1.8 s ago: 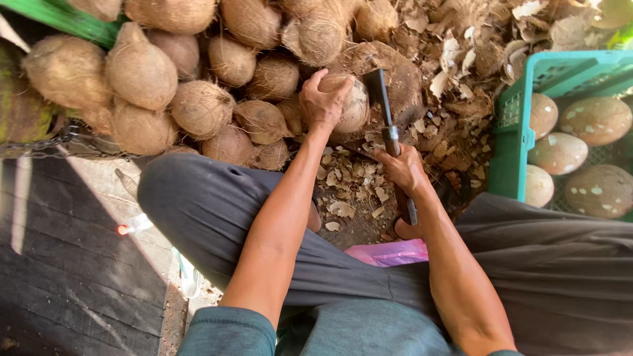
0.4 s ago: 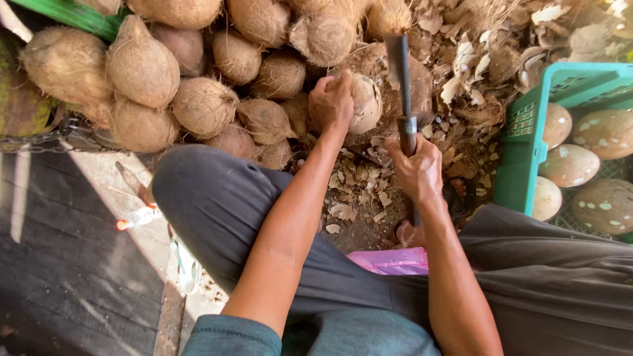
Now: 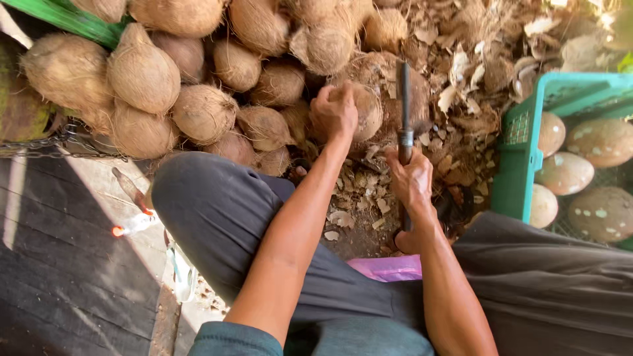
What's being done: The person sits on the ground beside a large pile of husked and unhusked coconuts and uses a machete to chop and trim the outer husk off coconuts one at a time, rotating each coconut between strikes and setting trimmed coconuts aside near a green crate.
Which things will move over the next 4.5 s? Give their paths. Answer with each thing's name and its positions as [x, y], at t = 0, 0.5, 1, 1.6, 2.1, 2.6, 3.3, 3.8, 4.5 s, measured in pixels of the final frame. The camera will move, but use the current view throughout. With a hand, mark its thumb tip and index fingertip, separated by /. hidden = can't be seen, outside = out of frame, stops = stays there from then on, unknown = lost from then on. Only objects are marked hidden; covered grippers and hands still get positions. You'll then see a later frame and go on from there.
partly shelled coconut: [354, 112] [352, 112] [351, 113] [344, 113] [342, 122] [342, 117] stops
machete with wooden handle: [405, 138] [393, 140] [389, 148] [382, 150] [390, 138] [384, 147] [394, 147] [394, 149] [413, 136]
left hand: [348, 80]/[339, 92] [347, 84]/[337, 92] [351, 84]/[336, 86] [337, 88]/[330, 91] [354, 111]/[332, 94] [342, 88]/[329, 91] [340, 84]/[339, 92] [339, 79]/[336, 88] [336, 84]/[334, 94]
right hand: [390, 146]/[397, 165] [380, 157]/[386, 170] [378, 163]/[378, 168] [365, 165]/[373, 177] [375, 154]/[377, 165] [376, 158]/[381, 171] [380, 161]/[383, 170] [382, 160]/[384, 171] [386, 149]/[391, 165]

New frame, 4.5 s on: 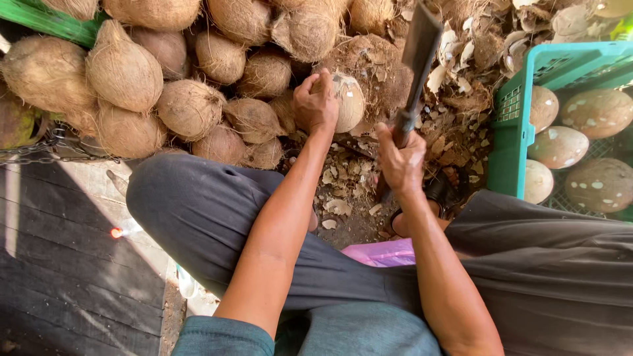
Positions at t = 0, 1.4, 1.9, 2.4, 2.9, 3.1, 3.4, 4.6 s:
machete with wooden handle: [405, 119] [390, 124] [379, 128] [387, 120] [378, 122] [378, 131] [378, 128] [394, 123]
left hand: [324, 71]/[324, 82] [329, 71]/[328, 76] [333, 72]/[331, 79] [332, 73]/[329, 79] [329, 75]/[327, 80] [326, 75]/[324, 74] [340, 78]/[311, 74] [338, 78]/[322, 76]
right hand: [379, 134]/[384, 150] [371, 136]/[379, 152] [367, 143]/[378, 156] [370, 133]/[381, 152] [364, 134]/[379, 152] [366, 148]/[369, 156] [364, 147]/[373, 158] [376, 143]/[383, 153]

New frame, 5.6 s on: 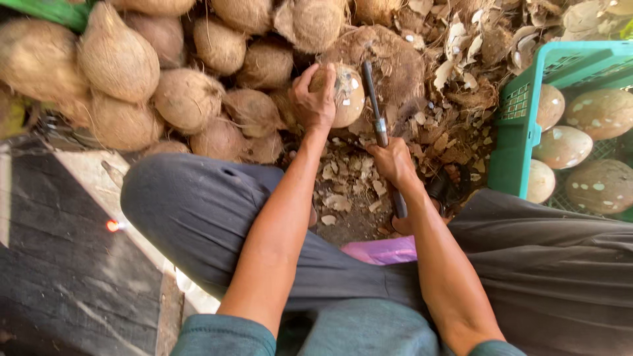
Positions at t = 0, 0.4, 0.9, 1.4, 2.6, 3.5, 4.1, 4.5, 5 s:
machete with wooden handle: [380, 127] [403, 117] [401, 113] [400, 104] [386, 119] [411, 105] [403, 113] [388, 121] [383, 123]
left hand: [331, 69]/[317, 67] [331, 70]/[317, 68] [341, 76]/[294, 69] [334, 74]/[314, 71] [343, 67]/[332, 66] [330, 68]/[326, 72] stops
right hand: [370, 149]/[376, 158] [372, 132]/[378, 146] [382, 130]/[388, 141] [385, 120]/[391, 124] [375, 136]/[384, 150] [391, 122]/[398, 138] [383, 124]/[392, 141] [379, 139]/[383, 150] [374, 138]/[381, 151]

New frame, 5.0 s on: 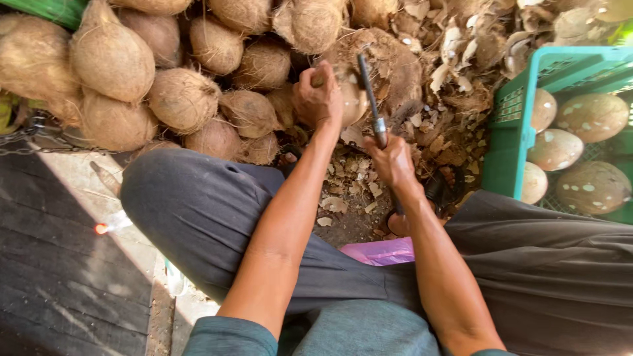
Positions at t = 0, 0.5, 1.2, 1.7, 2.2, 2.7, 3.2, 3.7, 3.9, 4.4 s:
machete with wooden handle: [379, 126] [389, 124] [394, 116] [383, 120] [370, 128] [374, 128] [390, 118] [390, 116] [417, 103] [377, 128]
left hand: [326, 62]/[319, 73] [328, 58]/[323, 64] [325, 54]/[325, 60] [326, 58]/[325, 63] [333, 62]/[319, 62] [329, 62]/[317, 63] [330, 64]/[315, 63] [339, 83]/[317, 76] [341, 78]/[319, 81] [332, 73]/[316, 76]
right hand: [370, 140]/[377, 153] [374, 140]/[383, 153] [370, 125]/[381, 141] [367, 135]/[369, 146] [364, 135]/[365, 145] [364, 137]/[369, 146] [366, 131]/[370, 147] [371, 129]/[376, 143] [391, 119]/[391, 131] [365, 145]/[371, 156]

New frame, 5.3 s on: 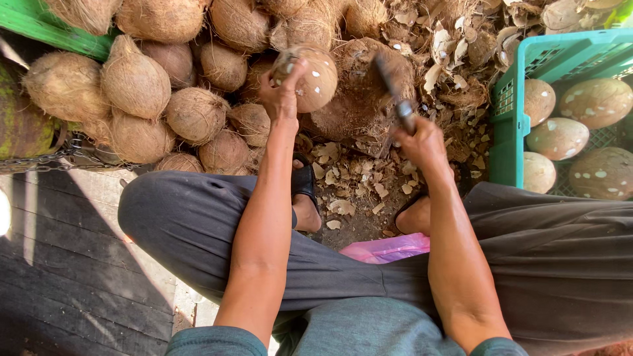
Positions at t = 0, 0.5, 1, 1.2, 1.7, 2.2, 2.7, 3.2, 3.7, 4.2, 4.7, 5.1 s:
partly shelled coconut: [306, 80] [331, 103] [340, 98] [342, 99] [341, 97] [344, 100] [337, 100] [333, 100] [335, 101] [335, 100] [330, 103] [328, 103]
machete with wooden handle: [404, 110] [388, 123] [383, 120] [395, 110] [378, 119] [388, 119] [387, 117] [378, 125] [381, 122] [384, 124] [378, 127] [395, 111]
left hand: [303, 66]/[278, 66] [327, 72]/[307, 70] [335, 65]/[331, 79] [338, 67]/[329, 76] [341, 69]/[333, 78] [341, 72]/[330, 77] [329, 68]/[323, 75] [326, 69]/[323, 76] [326, 71]/[317, 78] [329, 71]/[314, 76] [327, 73]/[315, 78] [321, 70]/[312, 77]
right hand: [395, 129]/[401, 132] [377, 135]/[383, 142] [374, 129]/[385, 146] [377, 124]/[388, 143] [371, 128]/[379, 140] [375, 125]/[382, 143] [370, 126]/[380, 142] [370, 139]/[370, 146] [368, 130]/[375, 144] [371, 132]/[375, 142] [363, 137]/[369, 149] [372, 130]/[378, 142]

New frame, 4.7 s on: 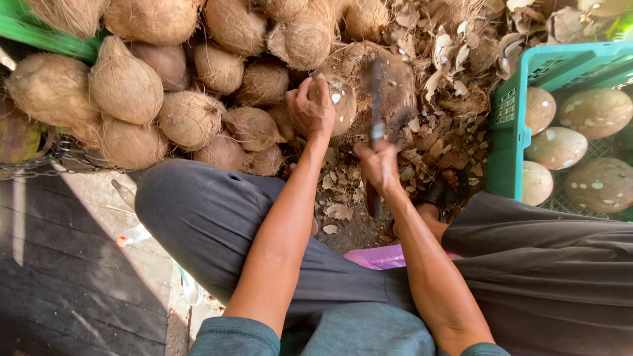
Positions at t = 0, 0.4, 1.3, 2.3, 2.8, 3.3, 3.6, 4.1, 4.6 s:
machete with wooden handle: [377, 133] [395, 116] [409, 109] [383, 136] [379, 134] [370, 135] [386, 124] [384, 126] [378, 129]
left hand: [326, 76]/[313, 80] [320, 73]/[310, 79] [325, 77]/[319, 87] [321, 70]/[324, 95] [321, 71]/[325, 94] [317, 75]/[317, 93] [328, 79]/[323, 85] [327, 74]/[325, 88] [327, 73]/[323, 84]
right hand: [361, 142]/[367, 155] [371, 135]/[376, 147] [388, 125]/[395, 140] [369, 142]/[374, 156] [369, 146]/[371, 160] [361, 146]/[368, 162] [369, 140]/[375, 153] [368, 147]/[377, 158] [366, 145]/[379, 160]

